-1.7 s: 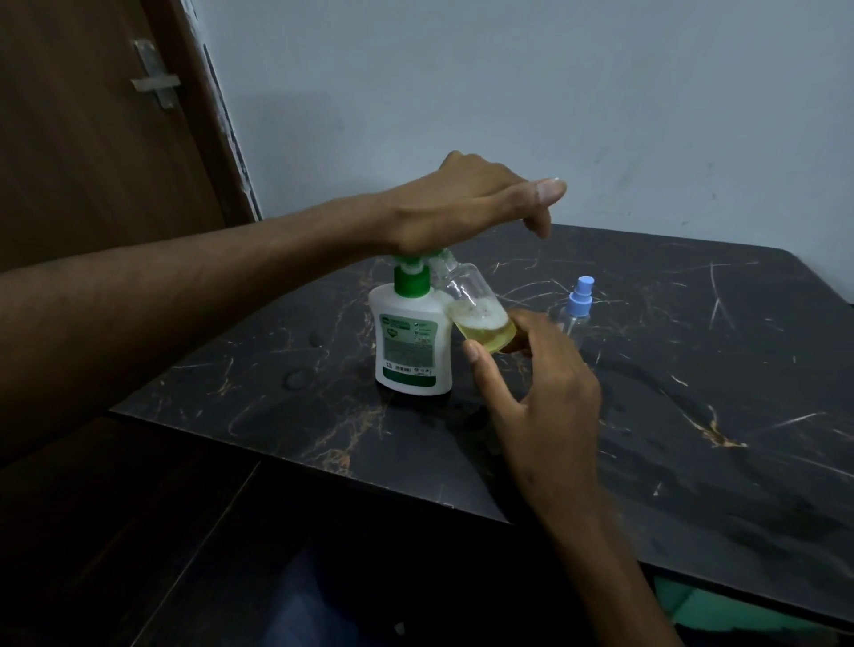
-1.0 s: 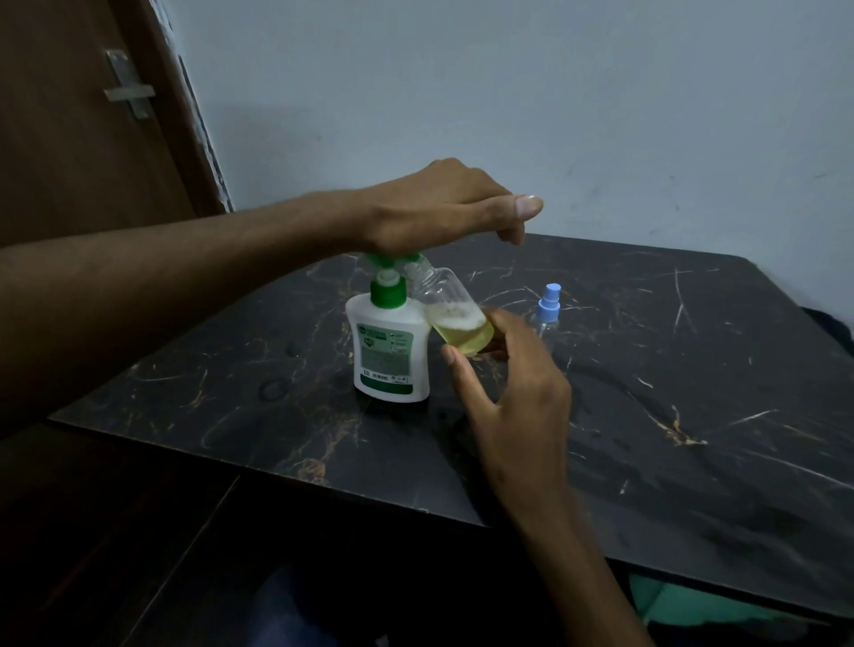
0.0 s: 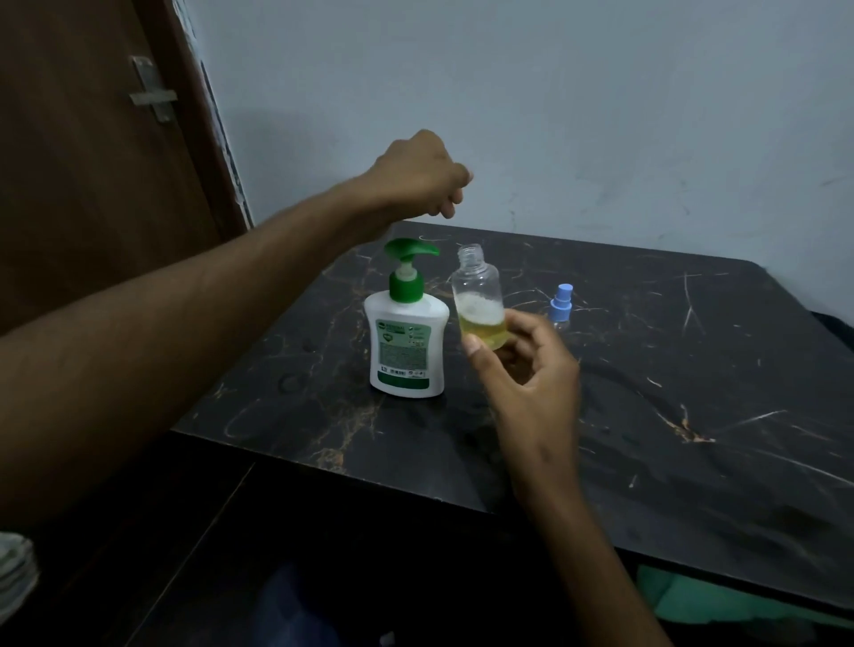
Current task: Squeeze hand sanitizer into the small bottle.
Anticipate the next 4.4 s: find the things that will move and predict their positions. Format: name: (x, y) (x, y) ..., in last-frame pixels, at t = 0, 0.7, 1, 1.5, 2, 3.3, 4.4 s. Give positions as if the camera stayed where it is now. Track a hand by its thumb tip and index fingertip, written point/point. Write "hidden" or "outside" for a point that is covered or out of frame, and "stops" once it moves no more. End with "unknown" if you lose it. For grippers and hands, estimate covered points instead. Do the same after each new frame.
small clear plastic bottle: (479, 302) (470, 314) (469, 311) (468, 310) (469, 309) (461, 312) (460, 313)
left hand: (464, 174)/(458, 206) (433, 193)/(443, 199) (429, 193)/(441, 193) (439, 199)/(447, 201) (442, 195)/(450, 200) (446, 199)/(459, 206) (442, 197)/(459, 203)
right hand: (472, 337)/(490, 313) (463, 348)/(487, 323) (461, 345)/(486, 318) stops

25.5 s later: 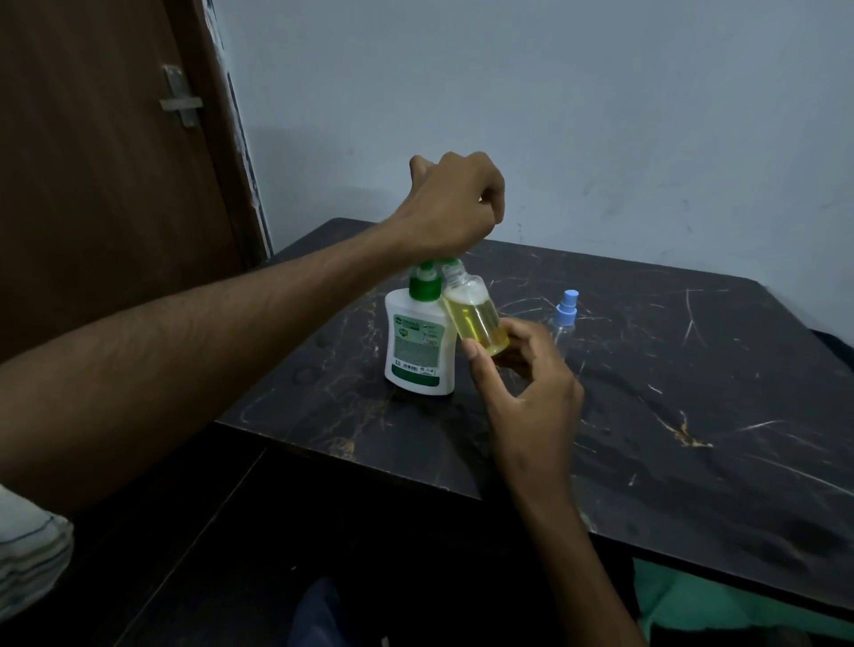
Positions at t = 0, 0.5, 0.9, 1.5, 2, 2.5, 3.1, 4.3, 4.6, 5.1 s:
left hand: (471, 203)/(492, 217) (468, 213)/(491, 226) (471, 212)/(493, 227) (474, 206)/(497, 222) (473, 212)/(496, 227) (476, 206)/(499, 222) (477, 216)/(499, 230) (484, 209)/(503, 226) (487, 212)/(503, 228) (492, 209)/(501, 225)

